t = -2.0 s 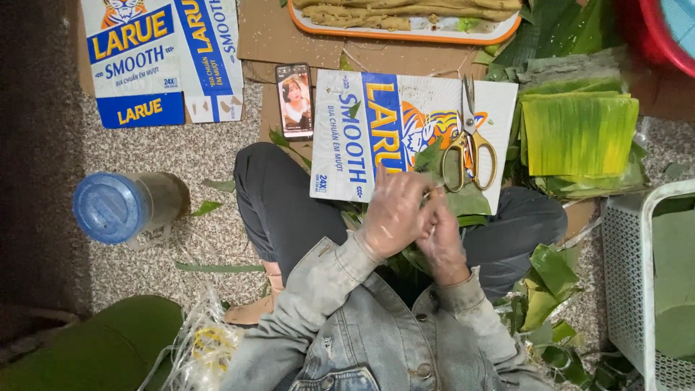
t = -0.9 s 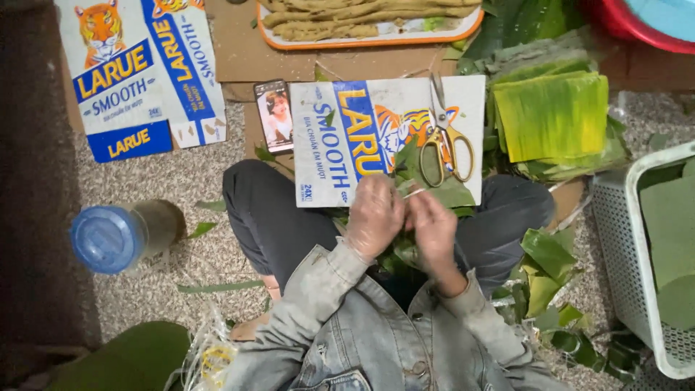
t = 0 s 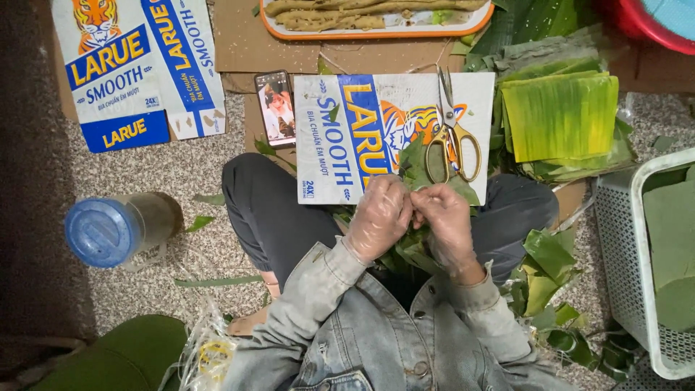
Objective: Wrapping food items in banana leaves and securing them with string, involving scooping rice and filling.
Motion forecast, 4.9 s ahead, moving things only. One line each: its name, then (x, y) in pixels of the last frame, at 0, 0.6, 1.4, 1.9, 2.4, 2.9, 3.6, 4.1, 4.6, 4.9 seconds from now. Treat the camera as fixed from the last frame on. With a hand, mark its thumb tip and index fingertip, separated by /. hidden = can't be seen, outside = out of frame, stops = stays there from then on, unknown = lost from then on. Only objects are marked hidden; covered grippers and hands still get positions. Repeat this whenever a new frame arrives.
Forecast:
banana leaf parcel: (408, 217) (407, 210) (399, 200) (408, 189) (414, 183) (420, 192) (411, 190) (405, 179) (408, 180) (412, 182)
gold-handled scissors: (450, 128) (450, 128) (450, 128) (456, 123) (441, 124) (432, 115) stops
small metal snips: hidden hidden hidden hidden hidden (469, 114) (430, 198) (424, 194) stops
left hand: (408, 195)/(407, 198) (412, 196)/(406, 193) (404, 190)/(402, 185) (406, 183)/(403, 181) (417, 194)/(417, 182) (418, 197)/(426, 181) (412, 199)/(418, 191) (413, 191)/(412, 191) stops
right hand: (414, 193)/(418, 197) (413, 201)/(410, 197) (403, 200)/(401, 201) (437, 168)/(465, 145) (434, 153)/(444, 137) (465, 129)/(465, 129) (420, 205)/(425, 202) (417, 203)/(427, 199) (425, 194)/(428, 196) (426, 199)/(425, 193)

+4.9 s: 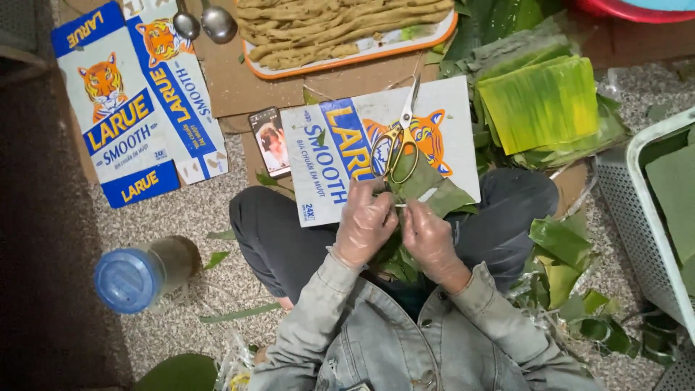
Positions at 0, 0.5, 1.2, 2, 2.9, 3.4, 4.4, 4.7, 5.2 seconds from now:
banana leaf parcel: (389, 198) (393, 207) (366, 205) (360, 209) (380, 215) (385, 232) (379, 214) (379, 221) (393, 230)
gold-handled scissors: (404, 128) (404, 128) (404, 128) (402, 142) (419, 243) (417, 249) (414, 162) stops
small metal snips: (402, 206) (407, 202) (431, 181) (431, 181) (431, 181) (431, 181) hidden hidden hidden
left hand: (389, 207)/(390, 205) (382, 203)/(384, 206) (348, 222)/(362, 188) (378, 221)/(356, 195) (382, 225)/(384, 214) (390, 235)/(394, 233) (393, 232)/(378, 193) (402, 230)/(388, 197) (389, 227)/(396, 206)
right hand: (407, 212)/(405, 206) (411, 207)/(410, 196) (387, 213)/(386, 200) (401, 167)/(420, 134) (413, 259)/(421, 233) (412, 259)/(421, 250) (393, 236)/(386, 207) (403, 226)/(398, 214) (398, 237)/(393, 211)

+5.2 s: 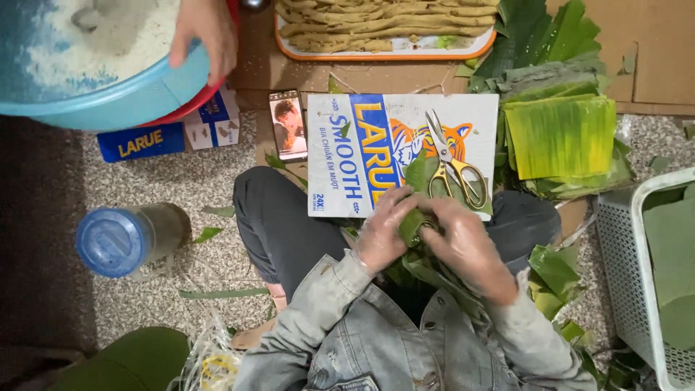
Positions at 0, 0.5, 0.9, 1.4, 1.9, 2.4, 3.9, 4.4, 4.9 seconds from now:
banana leaf parcel: (414, 226) (415, 221) (404, 218) (410, 214) (404, 211) (399, 213) (405, 201) stops
bunch of dark banana leaf strips: (519, 39) (519, 39) (519, 39) (519, 39) (519, 39) (519, 39) (519, 39) (513, 27) outside
left hand: (407, 223)/(422, 202) (404, 226)/(425, 199) (417, 223)/(420, 193) (421, 233)/(419, 194) (410, 215)/(411, 197) (392, 219)/(401, 198) (409, 213)/(407, 192) stops
right hand: (418, 234)/(416, 207) (418, 228)/(419, 203) (423, 223)/(422, 207) (422, 215)/(424, 204) (416, 216)/(421, 206) (413, 220)/(420, 203) (444, 197)/(435, 183) (482, 76)/(526, 58) (557, 26)/(576, 36)

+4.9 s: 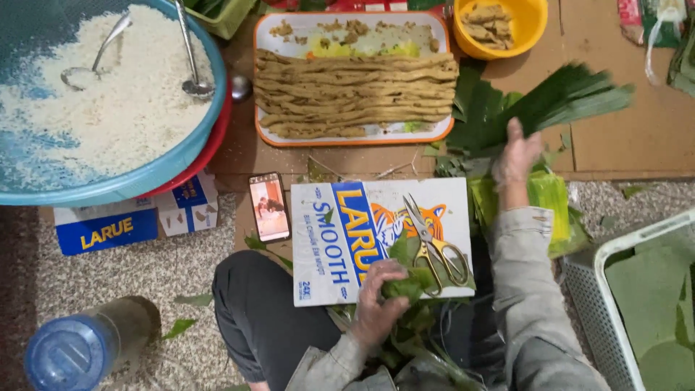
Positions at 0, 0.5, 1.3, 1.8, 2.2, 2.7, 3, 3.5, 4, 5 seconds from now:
banana leaf parcel: (402, 288) (403, 299) (391, 295) (398, 300) (390, 293) (403, 300) (398, 294) (399, 291) (378, 291) (381, 294)
dark green leaf strip: (565, 96) (429, 165) (400, 295) (394, 280) (389, 285) (403, 300) (398, 294) (399, 291) hidden hidden
dark green leaf strip: hidden hidden hidden hidden hidden hidden hidden (402, 162) (372, 275) (385, 284)
bunch of dark banana leaf strips: (538, 109) (417, 174) stops
left hand: (405, 302)/(405, 282) (408, 310)/(404, 288) (401, 302)/(389, 287) (396, 314)/(391, 287) (386, 322)/(376, 262) (411, 307)/(414, 291) (414, 297)/(406, 287) (408, 302)/(405, 283) (378, 294)/(391, 293) (373, 317)/(383, 299)
right hand: (509, 122)/(524, 127) (441, 177)/(439, 172) (402, 316)/(403, 294) (394, 322)/(393, 291) (385, 313)/(388, 277) (441, 236)/(439, 228) (428, 170)/(422, 158) (426, 163)/(430, 157) (406, 313)/(398, 291) (400, 326)/(391, 302)

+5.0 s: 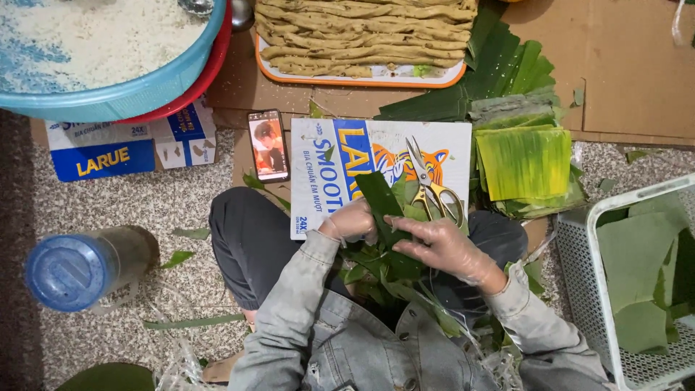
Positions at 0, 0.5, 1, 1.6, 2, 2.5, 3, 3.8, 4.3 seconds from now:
banana leaf parcel: (380, 230) (385, 230) (391, 227) (390, 219) (388, 222) (388, 219) (387, 220) (388, 215) (389, 215)
white plastic string: hidden hidden hidden hidden hidden hidden (466, 294) (450, 257) (467, 272)
left hand: (371, 251)/(381, 234) (374, 247)/(382, 224) (386, 222)/(379, 205) (407, 224)/(396, 204) (407, 227)/(400, 207) (410, 216)/(402, 203) (408, 220)/(400, 204) (411, 218)/(398, 201) (409, 224)/(397, 201)
right hand: (399, 249)/(392, 224) (394, 244)/(382, 215) (385, 232)/(374, 213) (416, 225)/(412, 221) (416, 216)/(418, 217) (469, 300)/(466, 296) (482, 294)/(475, 285) (443, 280)/(442, 263) (478, 254)/(474, 250)

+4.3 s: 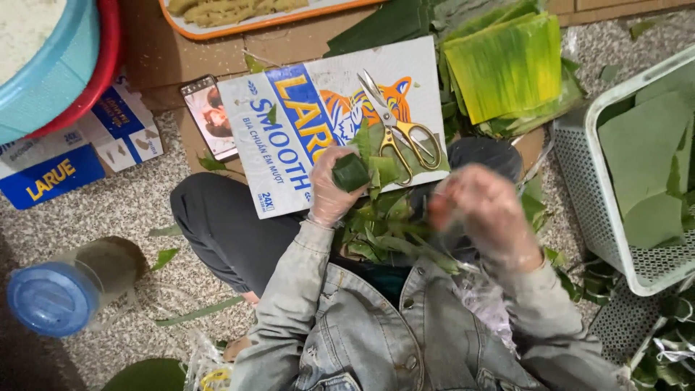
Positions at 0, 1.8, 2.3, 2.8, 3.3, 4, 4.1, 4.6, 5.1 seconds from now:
banana leaf parcel: (351, 173) (370, 170) (354, 155) (354, 158) (348, 158) stops
dark green leaf strip: (351, 173) (370, 170) (354, 153) (354, 157) (347, 156) stops
white plastic string: (437, 223) (345, 165) (347, 171) (353, 186) (342, 175) (340, 177) stops
left hand: (375, 178)/(356, 156) (380, 176)/(361, 153) (373, 163)/(352, 142) (372, 166)/(353, 144) (366, 163)/(346, 144) stops
right hand: (446, 201)/(442, 197) (341, 142)/(334, 138) (380, 189)/(377, 180) (365, 189)/(353, 188) (383, 165)/(379, 151) (374, 151)/(368, 146) (381, 156)/(372, 147) (371, 167)/(366, 157) (359, 149)/(351, 142)

